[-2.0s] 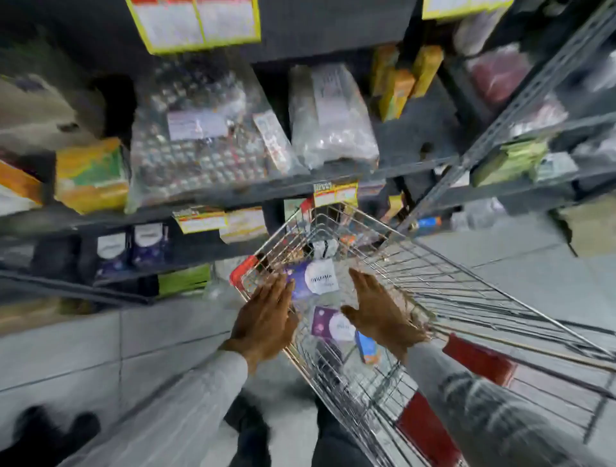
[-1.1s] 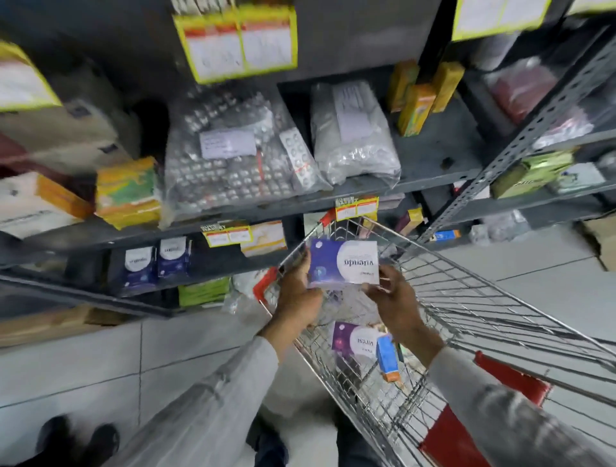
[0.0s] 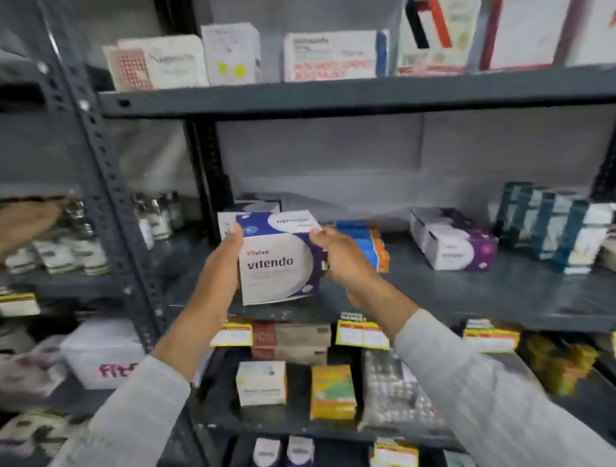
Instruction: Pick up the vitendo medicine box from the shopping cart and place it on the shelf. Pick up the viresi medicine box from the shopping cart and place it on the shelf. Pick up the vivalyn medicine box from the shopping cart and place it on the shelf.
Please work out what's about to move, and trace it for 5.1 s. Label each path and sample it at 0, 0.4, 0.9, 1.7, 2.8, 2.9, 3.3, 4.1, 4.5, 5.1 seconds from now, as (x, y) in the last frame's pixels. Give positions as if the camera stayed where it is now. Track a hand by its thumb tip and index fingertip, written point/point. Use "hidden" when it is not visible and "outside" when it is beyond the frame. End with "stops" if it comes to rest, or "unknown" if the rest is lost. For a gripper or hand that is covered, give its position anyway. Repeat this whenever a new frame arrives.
blue and white vitendo box: (279, 257) (244, 259) (228, 258) stops
purple and white viresi box: hidden hidden hidden outside outside outside outside (488, 274) (496, 280) (496, 280)
left hand: (239, 225)/(268, 235) (193, 227)/(224, 226) (307, 318)/(289, 293) outside outside outside (531, 432)/(517, 389) (423, 299)/(409, 283) (495, 433)/(486, 398) outside
right hand: (312, 235)/(299, 240) (265, 248)/(258, 237) (400, 336)/(391, 305) outside outside outside outside (504, 281)/(503, 254) (584, 408)/(570, 389) outside

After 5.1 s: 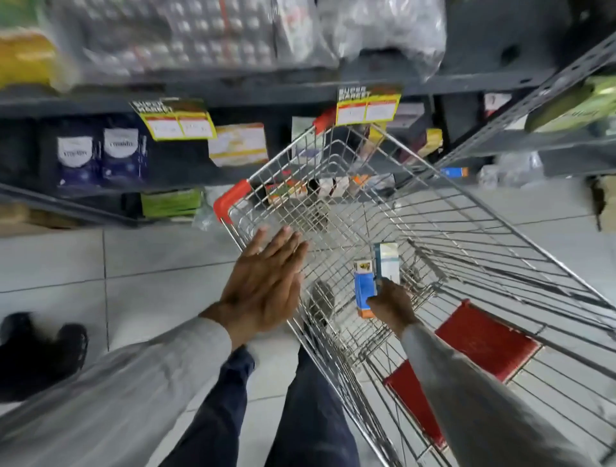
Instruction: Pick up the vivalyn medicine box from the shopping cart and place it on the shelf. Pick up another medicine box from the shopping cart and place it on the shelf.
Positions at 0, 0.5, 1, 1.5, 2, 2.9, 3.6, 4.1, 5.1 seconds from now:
blue and orange vivalyn box: (365, 289) (360, 279) (326, 142) hidden hidden hidden hidden hidden hidden
teal and white medicine box: (388, 264) (388, 264) (388, 264) (388, 264) (388, 264) (388, 264) (386, 260) (379, 225) hidden
left hand: (298, 274)/(304, 239) (295, 274)/(303, 241) (203, 185)/(202, 86) unknown
right hand: (375, 301)/(376, 289) (361, 293)/(369, 285) (366, 221)/(392, 133) unknown

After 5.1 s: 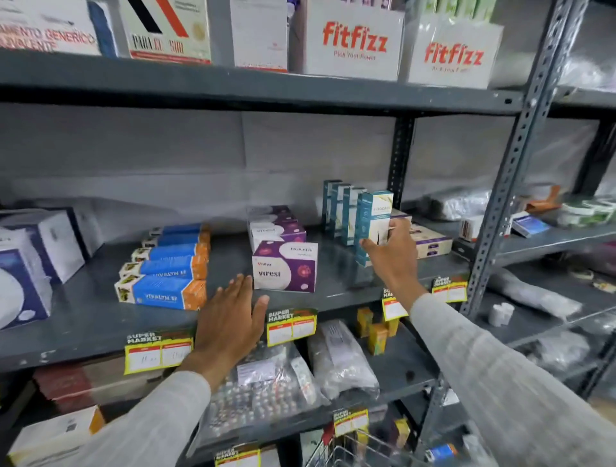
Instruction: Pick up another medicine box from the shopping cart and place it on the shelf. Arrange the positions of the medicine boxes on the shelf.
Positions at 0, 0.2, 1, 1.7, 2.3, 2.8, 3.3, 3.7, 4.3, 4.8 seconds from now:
teal and white medicine box: (373, 226) (372, 227) (386, 233) stops
left hand: (262, 294)/(246, 278) (265, 293)/(243, 283) (265, 294)/(245, 282) (264, 297)/(244, 286) (264, 295)/(244, 281) (265, 294)/(244, 280) (225, 285)/(221, 262) (81, 320)/(82, 309) stops
right hand: (361, 240)/(382, 228) (358, 240)/(380, 228) (371, 263)/(394, 251) (374, 257)/(397, 241) (299, 262)/(298, 246) (306, 264)/(300, 245) (295, 249)/(296, 231) (169, 302)/(180, 279) (186, 287)/(182, 279) (181, 288)/(178, 277)

